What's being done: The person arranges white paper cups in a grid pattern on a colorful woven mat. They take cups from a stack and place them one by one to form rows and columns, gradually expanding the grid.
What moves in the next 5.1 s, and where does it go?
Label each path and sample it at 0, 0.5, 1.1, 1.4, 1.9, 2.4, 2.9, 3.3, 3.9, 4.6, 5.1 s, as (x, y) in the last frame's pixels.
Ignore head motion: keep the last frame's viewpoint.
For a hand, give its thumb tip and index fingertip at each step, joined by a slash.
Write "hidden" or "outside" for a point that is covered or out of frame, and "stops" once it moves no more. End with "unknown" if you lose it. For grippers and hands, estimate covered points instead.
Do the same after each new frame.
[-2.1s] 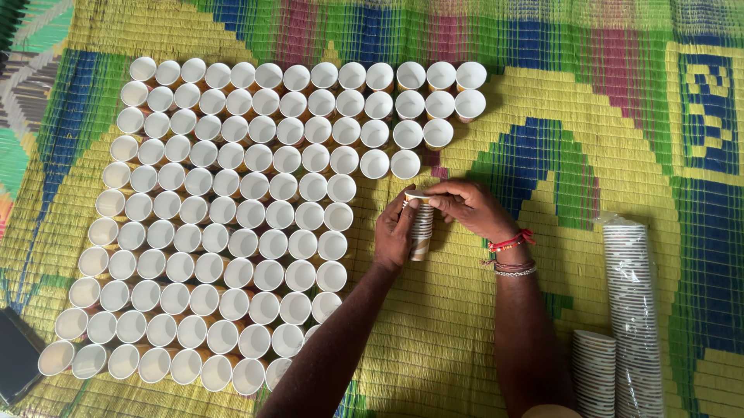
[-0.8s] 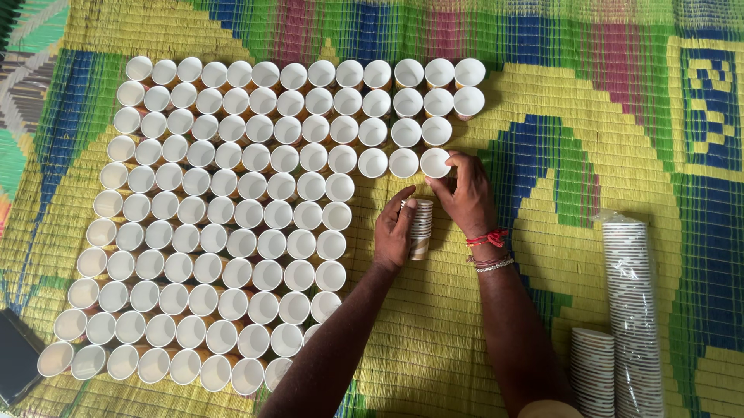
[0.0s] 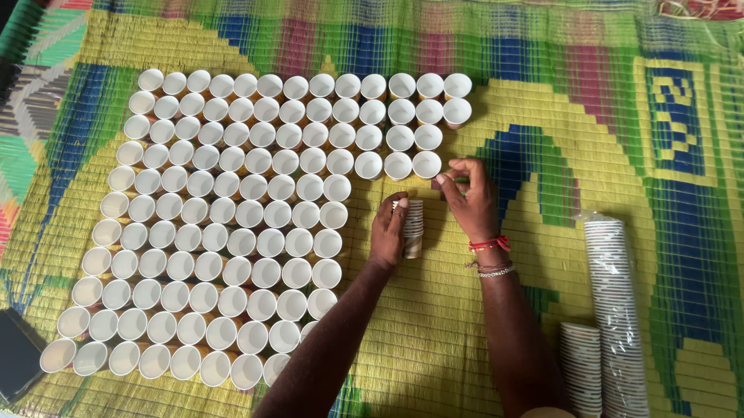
short stack of paper cups: (413, 228) (421, 236) (430, 238) (432, 237) (430, 239) (427, 240) (427, 239) (424, 237) (423, 238) (424, 245) (427, 243)
white paper cup: hidden hidden (437, 219) (448, 197) (461, 141) (451, 136) stops
white paper cup: hidden hidden hidden hidden hidden hidden hidden hidden hidden (433, 222) (449, 178)
left hand: (403, 201)/(409, 196) (420, 208)/(422, 192) (434, 211)/(432, 196) (432, 207)/(438, 200) (426, 209)/(435, 207) (422, 208)/(434, 209) (420, 207)/(433, 208) (415, 206)/(430, 205) (418, 208)/(423, 210) (428, 216)/(437, 221) (426, 214)/(436, 213)
right hand: (440, 179)/(454, 167) (443, 213)/(435, 205) (451, 218)/(443, 213) (468, 194)/(459, 195) (458, 150)/(468, 143) (446, 148)/(460, 139) (445, 149)/(461, 133) (452, 160)/(480, 131) (448, 219)/(443, 209) (447, 225)/(443, 225) (468, 185)/(464, 180)

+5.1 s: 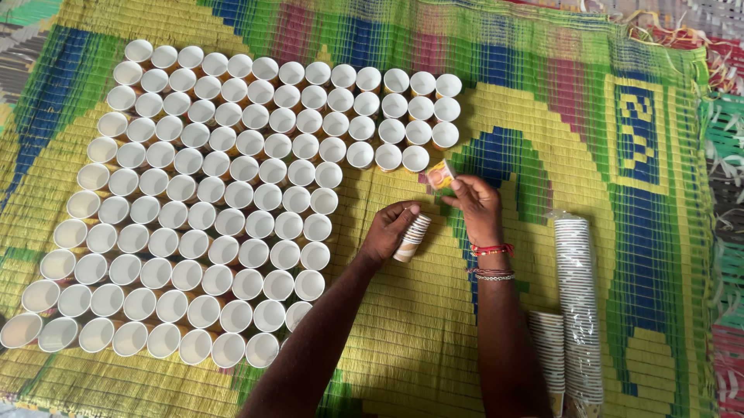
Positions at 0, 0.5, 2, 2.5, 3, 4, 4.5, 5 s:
short stack of paper cups: (413, 237) (413, 238) (415, 230) (417, 227) (400, 242) (403, 260) stops
white paper cup: (439, 175) (447, 161) stops
white paper cup: hidden hidden hidden hidden (401, 223) (375, 188) (357, 179) (357, 177)
left hand: (415, 208)/(422, 209) (415, 207)/(425, 207) (408, 200)/(414, 202) (407, 207)/(419, 214) (406, 228)/(412, 226) (409, 248)/(411, 247) stops
right hand: (456, 183)/(452, 179) (443, 174)/(451, 169) (438, 215)/(444, 197) (410, 249)/(424, 202) (419, 237)/(414, 218) (379, 203)/(384, 197) (360, 193)/(367, 187) (359, 192)/(365, 184)

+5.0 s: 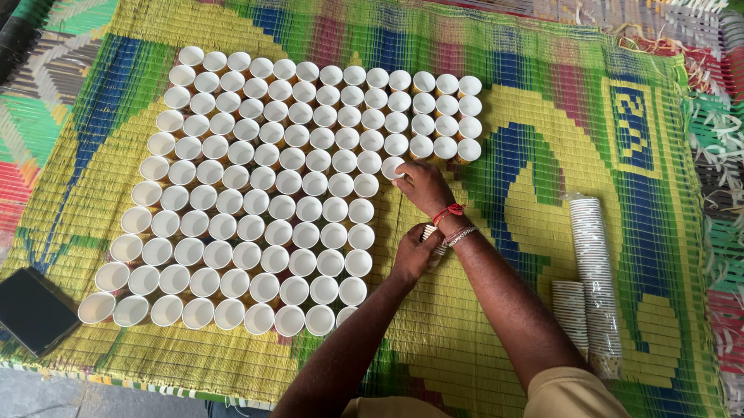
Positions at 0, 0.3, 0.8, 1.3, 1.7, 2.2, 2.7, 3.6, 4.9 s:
short stack of paper cups: (434, 244) (434, 245) (435, 243) (430, 234) (435, 236) (429, 231) (421, 226) stops
white paper cup: hidden hidden hidden hidden hidden (435, 214) (423, 193) (420, 170) (417, 170)
left hand: (440, 231)/(440, 234) (440, 232)/(440, 234) (438, 229)/(439, 232) (431, 215)/(429, 214) (438, 220)/(441, 219) (434, 213)/(433, 208) (416, 204)/(419, 199) (412, 204)/(415, 202) (410, 204)/(413, 202)
right hand: (394, 182)/(400, 175) (394, 181)/(400, 175) (397, 180)/(402, 168) (452, 209)/(443, 202) (453, 228)/(445, 228) (449, 218)/(440, 221) (434, 195)/(432, 197) (412, 183)/(427, 170) (409, 185)/(426, 169)

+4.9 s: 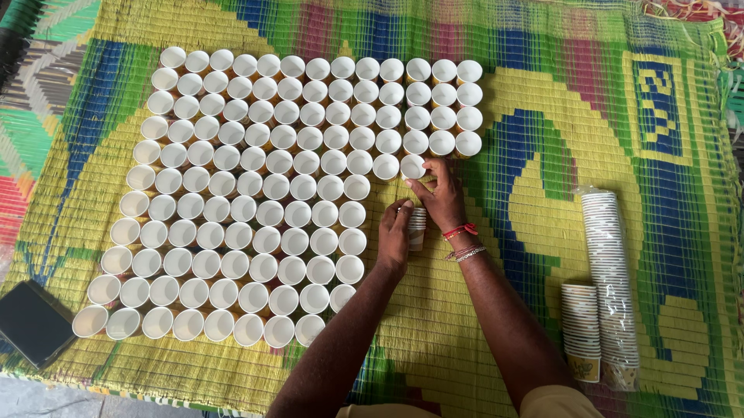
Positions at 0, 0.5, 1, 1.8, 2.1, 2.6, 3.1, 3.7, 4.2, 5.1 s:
white paper cup: hidden hidden hidden hidden (422, 203) (445, 173) (440, 167) stops
right hand: (407, 183)/(424, 165) (420, 183)/(436, 163) (428, 199)/(424, 190) (433, 204)/(425, 197) (437, 210)/(427, 208) (450, 186)/(451, 180) (434, 180)/(446, 173) (432, 181)/(445, 170) (431, 181)/(444, 172) (432, 182)/(441, 177)

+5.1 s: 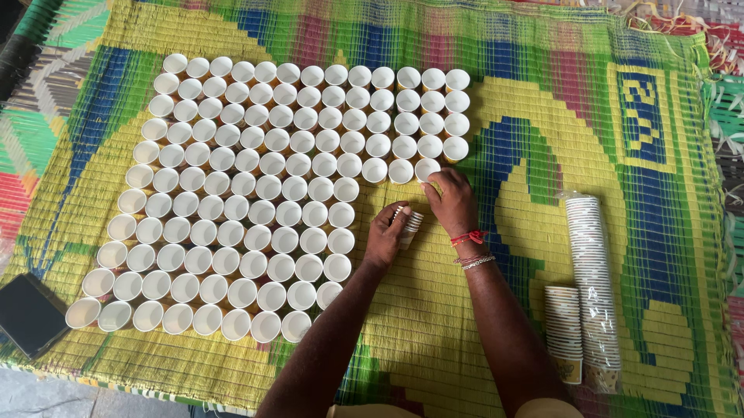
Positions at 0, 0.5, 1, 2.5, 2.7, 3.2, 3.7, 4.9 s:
short stack of paper cups: (409, 228) (408, 229) (407, 227) (412, 232) (412, 232) (413, 232) (413, 232) (419, 214)
left hand: (407, 210)/(409, 206) (407, 209)/(410, 206) (405, 209)/(410, 205) (410, 214)/(415, 213) (409, 214)/(415, 214) (409, 213)/(415, 215) (409, 213)/(415, 216) (408, 194)/(420, 188)
right hand: (422, 185)/(430, 181) (422, 187)/(430, 181) (436, 194)/(440, 184) (464, 192)/(462, 189) (461, 184)/(468, 181) (452, 185)/(461, 180) (450, 185)/(459, 180) (448, 208)/(450, 192)

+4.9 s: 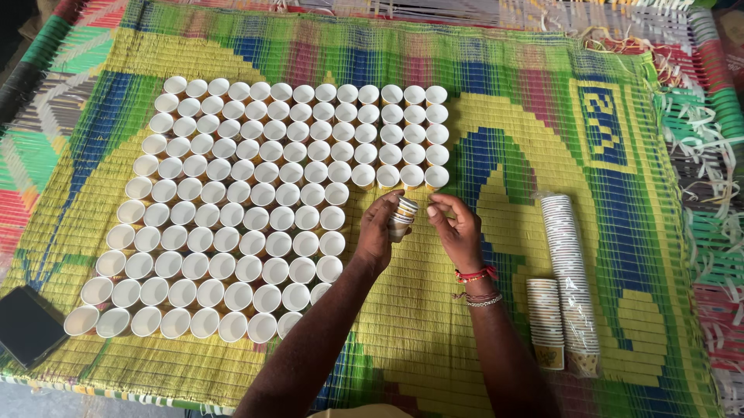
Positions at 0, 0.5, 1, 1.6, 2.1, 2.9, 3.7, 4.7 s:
short stack of paper cups: (403, 217) (403, 217) (399, 222) (392, 223) (344, 214) (300, 216) (304, 222) (324, 222)
white paper cup: hidden hidden (405, 210) (401, 203) (395, 192) (374, 195) (372, 195) (365, 195)
left hand: (393, 198)/(404, 194) (393, 200)/(402, 195) (390, 208)/(399, 204) (384, 206)/(392, 203) (321, 193)/(342, 190) (271, 202)/(289, 187) (274, 207)/(289, 194) (310, 211)/(317, 200)
right hand: (430, 210)/(432, 196) (424, 217)/(424, 200) (416, 219)/(412, 214) (406, 216)/(405, 214) (400, 198)/(403, 195) (367, 206)/(385, 185) (367, 207)/(385, 184) (362, 212)/(385, 182)

